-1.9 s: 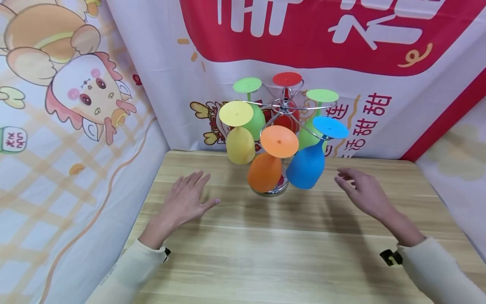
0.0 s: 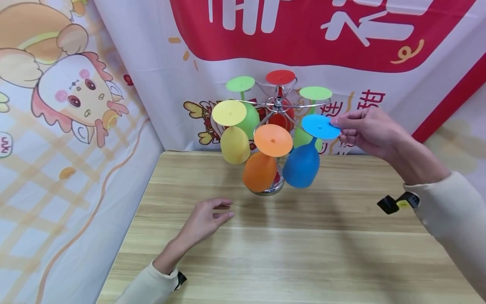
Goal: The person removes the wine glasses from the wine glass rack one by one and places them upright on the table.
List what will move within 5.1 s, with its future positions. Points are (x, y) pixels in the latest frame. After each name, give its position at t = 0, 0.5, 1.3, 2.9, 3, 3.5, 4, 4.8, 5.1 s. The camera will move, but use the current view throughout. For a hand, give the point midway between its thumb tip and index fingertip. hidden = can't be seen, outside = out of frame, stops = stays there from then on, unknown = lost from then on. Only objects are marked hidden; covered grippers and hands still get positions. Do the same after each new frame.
blue plastic wine glass: (306, 156) (302, 150) (305, 139) hidden (301, 196) (295, 202) (287, 208) (259, 226) (235, 223)
left hand: (230, 209) (236, 213) (251, 215) (271, 219) (271, 220) (267, 215) (261, 215) (233, 232) (207, 234)
right hand: (328, 121) (325, 113) (329, 104) unknown

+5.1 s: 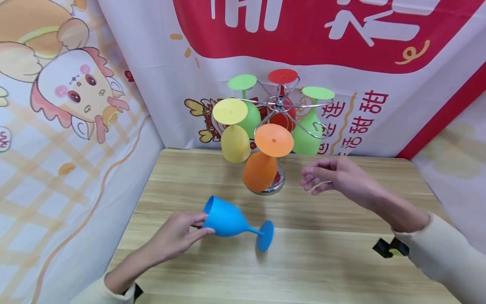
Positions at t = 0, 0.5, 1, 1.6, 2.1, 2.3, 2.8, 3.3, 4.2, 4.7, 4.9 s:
blue plastic wine glass: (235, 222) (191, 194) (172, 173) (168, 165) (173, 161) (175, 161) stops
orange plastic wine glass: (264, 163) (264, 163) (266, 163) (265, 163) (261, 162) (260, 160) (260, 153) (259, 151) (273, 144) (286, 151) (290, 159)
left hand: (206, 233) (165, 205) (155, 179) (157, 167) (163, 163) (165, 162) (168, 159) (169, 160) (174, 157) (176, 149) (183, 160)
right hand: (300, 173) (282, 155) (277, 151) (275, 151) (272, 148) (272, 144) (272, 138) (272, 132) (285, 127) (301, 137) (306, 146)

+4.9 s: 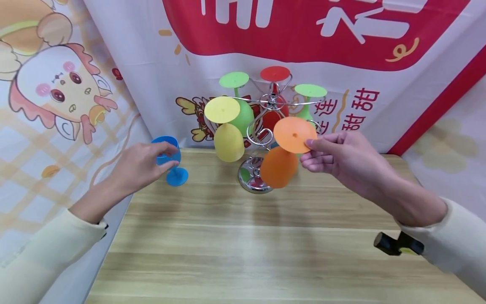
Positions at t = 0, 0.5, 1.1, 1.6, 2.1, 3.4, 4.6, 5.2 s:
orange plastic wine glass: (283, 158) (283, 185) (272, 204) (261, 211) (254, 211) (235, 206) (197, 198) (181, 195)
left hand: (174, 160) (208, 189) (241, 213) (241, 218) (235, 212) (208, 198) (185, 197) (173, 197)
right hand: (299, 144) (301, 176) (287, 199) (277, 207) (278, 213) (299, 179) (323, 88) (316, 83)

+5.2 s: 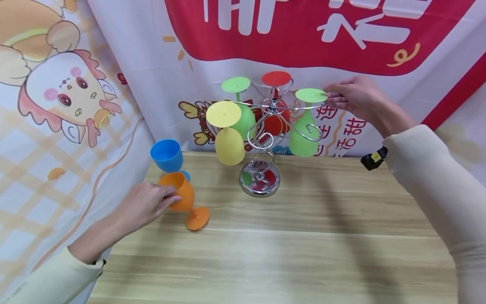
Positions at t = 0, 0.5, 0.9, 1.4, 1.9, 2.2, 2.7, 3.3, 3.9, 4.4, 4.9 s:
orange plastic wine glass: (183, 198) (171, 194) (164, 192) (160, 192) (159, 188) stops
green plastic wine glass: (306, 127) (305, 128) (306, 126) (308, 126) (309, 126) (310, 126) (313, 127) (306, 125) (301, 120) stops
left hand: (174, 201) (165, 196) (156, 196) (151, 197) (151, 197) (151, 194) (155, 179) (180, 186) (221, 198) (251, 204) (260, 207)
right hand: (317, 87) (313, 88) (314, 87) (317, 87) (318, 87) (321, 86) (324, 86) (316, 85) (312, 79) (312, 77) (315, 77)

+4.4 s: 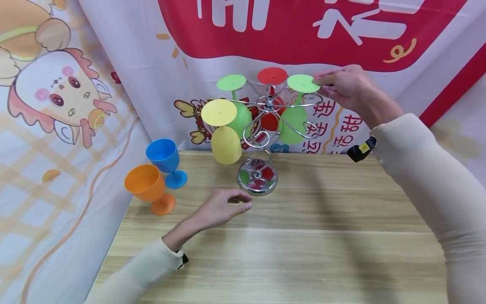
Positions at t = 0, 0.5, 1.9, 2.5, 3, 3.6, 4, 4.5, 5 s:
green plastic wine glass: (295, 116) (298, 115) (325, 142) (300, 181) (287, 190) (268, 196) (249, 199) (206, 204) (172, 219)
left hand: (248, 203) (256, 205) (258, 195) (262, 200) (261, 202) (238, 199) (218, 200) (192, 211) (161, 227)
right hand: (308, 74) (311, 74) (345, 109) (323, 150) (316, 161) (302, 183) (291, 197) (289, 202) (288, 200)

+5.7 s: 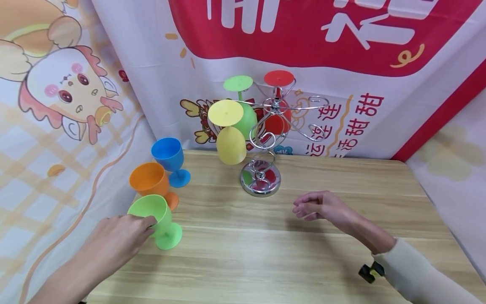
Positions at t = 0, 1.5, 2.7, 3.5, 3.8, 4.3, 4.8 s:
yellow plastic wine glass: (229, 136) (229, 136) (230, 128) (239, 127) (242, 135) (236, 139) (234, 161)
left hand: (149, 232) (208, 110) (212, 101) (221, 98) (226, 100) (215, 108) (201, 137)
right hand: (293, 204) (302, 203) (303, 205) (305, 206) (305, 206) (304, 206) (287, 203)

